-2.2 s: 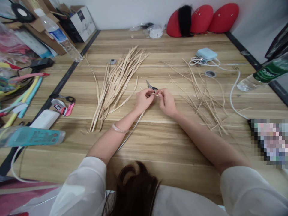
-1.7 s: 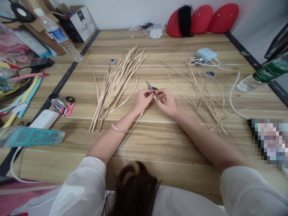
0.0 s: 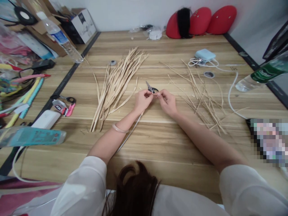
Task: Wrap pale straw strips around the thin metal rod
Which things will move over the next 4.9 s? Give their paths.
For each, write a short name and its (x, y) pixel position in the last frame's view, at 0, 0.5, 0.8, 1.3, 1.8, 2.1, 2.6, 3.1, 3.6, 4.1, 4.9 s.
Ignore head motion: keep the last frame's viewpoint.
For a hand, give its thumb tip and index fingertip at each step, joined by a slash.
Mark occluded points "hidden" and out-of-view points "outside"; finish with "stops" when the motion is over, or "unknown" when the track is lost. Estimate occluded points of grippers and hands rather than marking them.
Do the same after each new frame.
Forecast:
thin metal rod wrapped with pale straw: (139, 119) (138, 117) (140, 115) (139, 130) (133, 139) (135, 138) (135, 139) (137, 137) stops
left hand: (154, 95)/(153, 96) (152, 95)/(152, 96) (151, 95)/(151, 96) (150, 108)/(149, 111) (150, 114)/(149, 116) (151, 114)/(151, 115) (151, 115)/(151, 116) (153, 115)/(152, 116) (151, 114)/(151, 114) (152, 114)/(155, 113) (151, 113)/(154, 113)
right hand: (158, 94)/(157, 97) (157, 95)/(155, 98) (156, 95)/(155, 98) (154, 111)/(153, 110) (156, 117)/(153, 118) (157, 117)/(154, 119) (158, 116)/(155, 117) (160, 114)/(157, 117) (160, 114)/(157, 117) (161, 113)/(159, 115) (160, 112)/(160, 115)

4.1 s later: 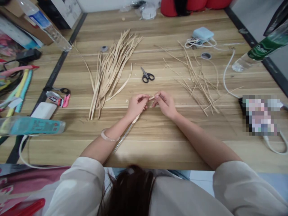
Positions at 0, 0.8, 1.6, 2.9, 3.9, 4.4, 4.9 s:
right hand: (156, 95)/(155, 99) (155, 95)/(156, 99) (156, 95)/(156, 99) (155, 98)/(152, 102) (155, 94)/(158, 93) (155, 94)/(156, 93) (157, 95)/(155, 93)

